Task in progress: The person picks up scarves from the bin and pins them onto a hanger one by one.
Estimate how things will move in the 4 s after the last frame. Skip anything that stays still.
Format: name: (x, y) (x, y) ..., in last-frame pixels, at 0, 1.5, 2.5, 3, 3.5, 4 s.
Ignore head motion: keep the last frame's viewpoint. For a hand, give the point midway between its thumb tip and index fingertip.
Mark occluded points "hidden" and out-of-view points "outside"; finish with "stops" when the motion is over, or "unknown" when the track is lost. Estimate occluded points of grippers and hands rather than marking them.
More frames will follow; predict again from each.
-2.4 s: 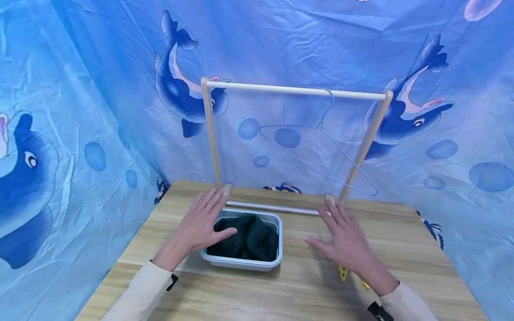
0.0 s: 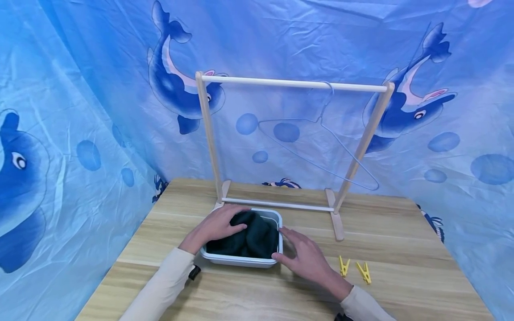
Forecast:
dark green scarf: (247, 236) (245, 237) (243, 232) (243, 229) (240, 224) (238, 216)
left hand: (244, 219) (243, 226) (237, 214) (233, 206) (231, 195) (228, 186)

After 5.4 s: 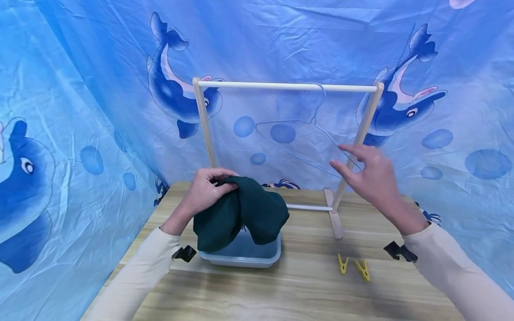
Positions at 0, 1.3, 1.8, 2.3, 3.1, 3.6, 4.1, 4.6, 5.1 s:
dark green scarf: (241, 210) (249, 213) (247, 210) (245, 207) (247, 205) (250, 200) (253, 198) (253, 200) (251, 195)
light blue wire hanger: (313, 143) (314, 141) (318, 130) (308, 142) (290, 165) (283, 173) (278, 177) (270, 181) (273, 176)
left hand: (233, 182) (241, 183) (238, 180) (236, 176) (237, 170) (242, 163) (246, 161) (248, 159) (243, 150)
right hand: (331, 155) (344, 144) (351, 133) (346, 144) (325, 166) (315, 175) (308, 181) (300, 186) (303, 179)

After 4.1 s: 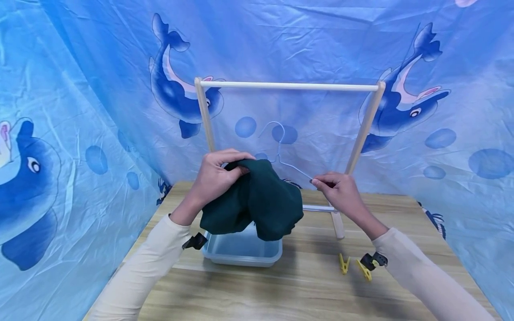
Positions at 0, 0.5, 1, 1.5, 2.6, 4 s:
dark green scarf: (253, 200) (253, 202) (250, 196) (247, 196) (258, 202) (261, 212)
light blue wire hanger: (279, 177) (270, 182) (274, 177) (275, 173) (263, 176) (251, 184)
left hand: (247, 163) (248, 160) (243, 151) (240, 147) (253, 166) (256, 178)
right hand: (309, 182) (301, 187) (304, 181) (303, 178) (295, 184) (289, 189)

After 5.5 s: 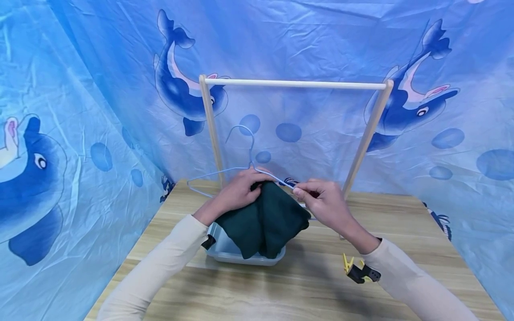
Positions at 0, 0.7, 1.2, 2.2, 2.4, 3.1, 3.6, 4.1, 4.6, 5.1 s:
dark green scarf: (263, 218) (262, 220) (261, 211) (267, 212) (268, 208) (267, 214) (271, 213) (273, 210) (267, 212) (268, 211)
light blue wire hanger: (251, 185) (251, 185) (252, 185) (256, 178) (259, 177) (255, 181) (259, 180) (262, 179) (258, 181) (257, 181)
left hand: (265, 182) (266, 190) (260, 174) (257, 179) (252, 181) (246, 183) (250, 189) (244, 182) (243, 171) (241, 182)
right hand: (289, 193) (288, 193) (290, 195) (294, 187) (295, 187) (293, 190) (298, 190) (299, 188) (297, 193) (298, 195)

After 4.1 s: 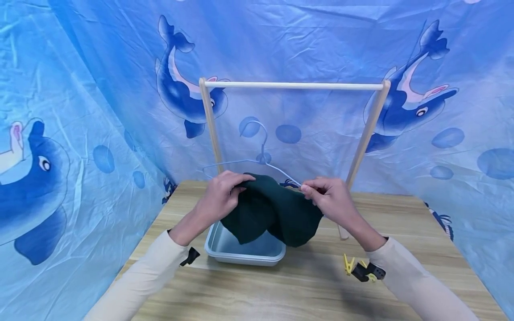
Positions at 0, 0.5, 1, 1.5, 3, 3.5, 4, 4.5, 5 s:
dark green scarf: (271, 210) (265, 212) (267, 212) (261, 213) (258, 208) (257, 211) (257, 218) stops
light blue wire hanger: (260, 180) (257, 181) (255, 182) (250, 180) stops
left hand: (243, 182) (242, 172) (240, 183) (237, 176) (248, 168) (254, 168) (260, 189) (262, 203) (259, 180)

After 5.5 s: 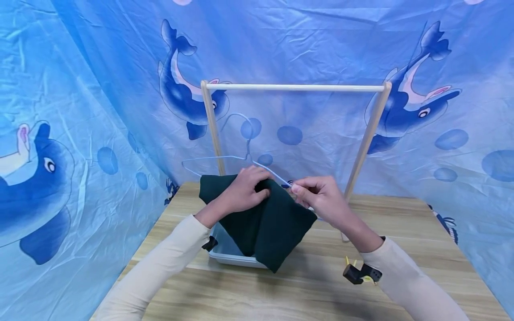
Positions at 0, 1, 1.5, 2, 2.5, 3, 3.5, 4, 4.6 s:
dark green scarf: (260, 219) (258, 223) (261, 226) (260, 230) (264, 225) (268, 225) (272, 226) (273, 224) (267, 225)
left hand: (268, 187) (271, 196) (276, 200) (280, 214) (260, 202) (230, 208) (228, 205) (225, 189) (221, 185)

